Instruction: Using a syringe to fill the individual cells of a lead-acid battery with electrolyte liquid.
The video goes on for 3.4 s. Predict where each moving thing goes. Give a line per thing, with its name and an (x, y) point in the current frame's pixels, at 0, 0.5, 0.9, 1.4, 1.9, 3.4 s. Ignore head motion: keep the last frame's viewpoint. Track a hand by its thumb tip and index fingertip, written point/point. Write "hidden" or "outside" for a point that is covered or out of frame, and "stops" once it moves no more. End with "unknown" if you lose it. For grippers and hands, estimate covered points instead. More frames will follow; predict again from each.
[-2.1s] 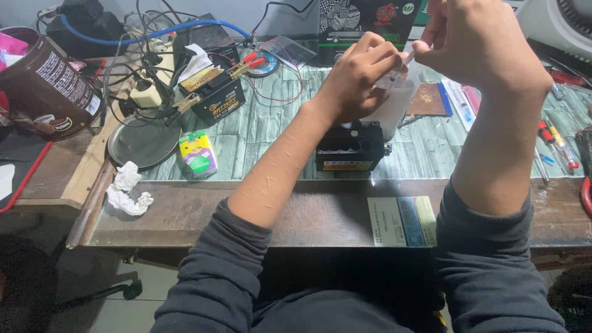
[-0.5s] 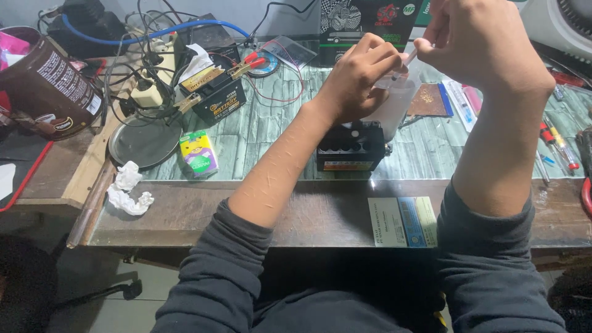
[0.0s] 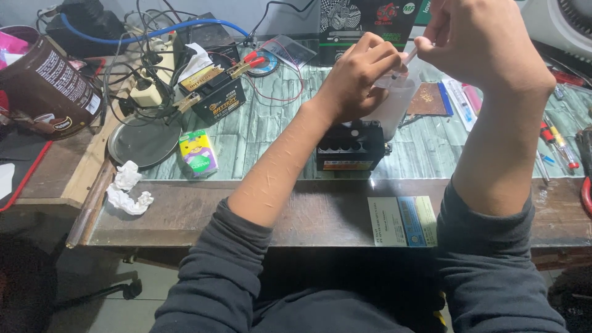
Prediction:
clear plastic syringe with blue needle hub: (404, 64) (404, 64) (404, 64) (404, 64) (407, 61) (387, 45)
left hand: (381, 82)/(402, 68) (381, 83)/(401, 68) (382, 84)/(400, 69) (383, 85)/(399, 69) (387, 87)/(400, 71) (403, 56)/(376, 61)
right hand: (418, 40)/(441, 44) (418, 40)/(440, 46) (419, 41)/(439, 45) (420, 44)/(437, 45) (418, 41)/(438, 44) (376, 50)/(404, 33)

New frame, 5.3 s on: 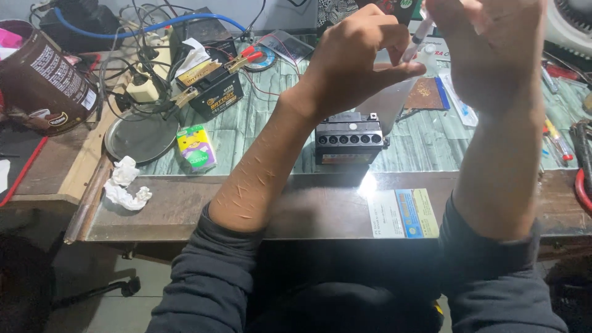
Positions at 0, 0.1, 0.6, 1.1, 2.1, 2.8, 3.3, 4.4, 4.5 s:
clear plastic syringe with blue needle hub: (418, 39) (420, 40) (422, 102) (412, 107) (389, 108) (385, 103) (390, 105) (377, 113) (379, 113)
left hand: (422, 71)/(390, 60) (419, 89)/(399, 47) (302, 98)/(300, 97) (311, 118)/(316, 115) stops
right hand: outside outside (477, 66)/(430, 119) (455, 74)/(422, 123) (422, 80)/(393, 121) (414, 74)/(388, 119) (417, 79)/(386, 117) (395, 93)/(378, 132) (397, 93)/(380, 131)

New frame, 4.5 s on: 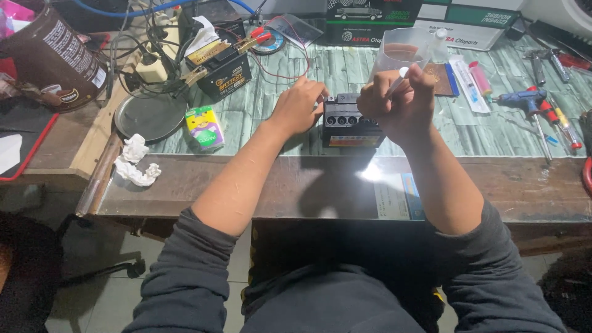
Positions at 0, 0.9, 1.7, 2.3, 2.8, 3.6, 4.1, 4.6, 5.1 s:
clear plastic syringe with blue needle hub: (390, 90) (399, 87) (399, 89) (398, 89) (396, 89) (396, 90) (397, 90) (396, 89) (453, 72)
right hand: (410, 68)/(391, 109) (423, 64)/(403, 104) (420, 67)/(402, 105) (419, 66)/(403, 105) (416, 67)/(401, 105) (417, 69)/(403, 105) (414, 70)/(404, 103) (410, 69)/(401, 105) (518, 35)/(473, 76)

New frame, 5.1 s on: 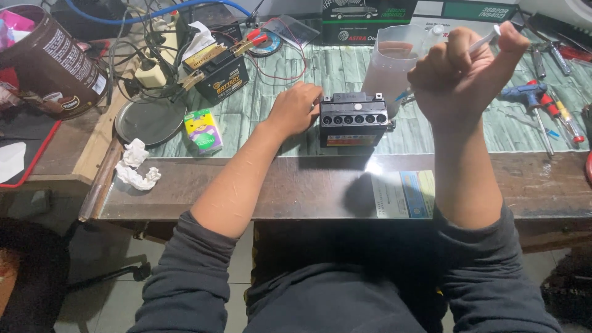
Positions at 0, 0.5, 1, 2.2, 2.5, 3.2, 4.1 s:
clear plastic syringe with blue needle hub: (446, 68) (418, 76) (419, 76) (414, 76) (413, 76) (400, 82) (398, 83)
right hand: (508, 29)/(467, 71) (448, 48)/(426, 86) (444, 51)/(426, 86) (436, 53)/(422, 86) (431, 54)/(421, 87) (408, 63)/(407, 94) (404, 66)/(405, 96)

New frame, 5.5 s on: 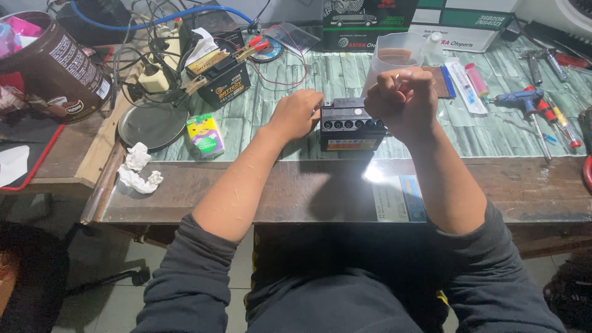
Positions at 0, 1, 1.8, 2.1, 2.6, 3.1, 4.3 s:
right hand: (409, 66)/(404, 101) (405, 68)/(405, 101) (404, 68)/(404, 102) (403, 70)/(404, 102) (395, 75)/(405, 102) (391, 79)/(404, 102) (391, 86)/(394, 94)

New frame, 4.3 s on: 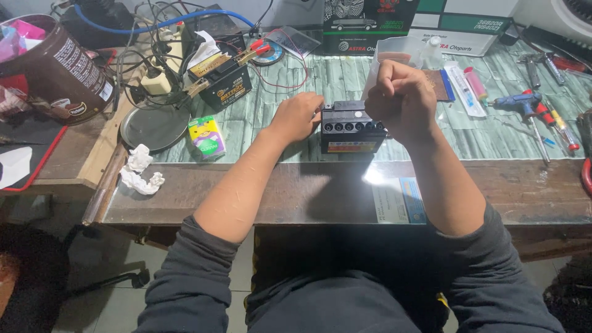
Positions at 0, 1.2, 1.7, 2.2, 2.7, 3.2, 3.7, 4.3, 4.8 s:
clear plastic syringe with blue needle hub: (395, 92) (458, 56) (453, 32) (415, 50) (416, 35) (417, 33) (418, 33) (417, 41) (416, 43)
left hand: (315, 114)/(314, 113) (315, 114)/(316, 112) (314, 111)/(318, 109) (310, 84)/(311, 85) (417, 48)/(412, 32) (409, 59)/(419, 35) (416, 56)/(419, 43) (408, 52)/(420, 50) (397, 58)/(421, 40)
right hand: (391, 88)/(394, 96) (514, 32)/(509, 33) (491, 24)/(490, 19) (406, 50)/(403, 45) (409, 34)/(418, 36) (416, 18)/(433, 19) (419, 27)/(436, 27) (421, 32)/(424, 35) (421, 30)/(423, 29)

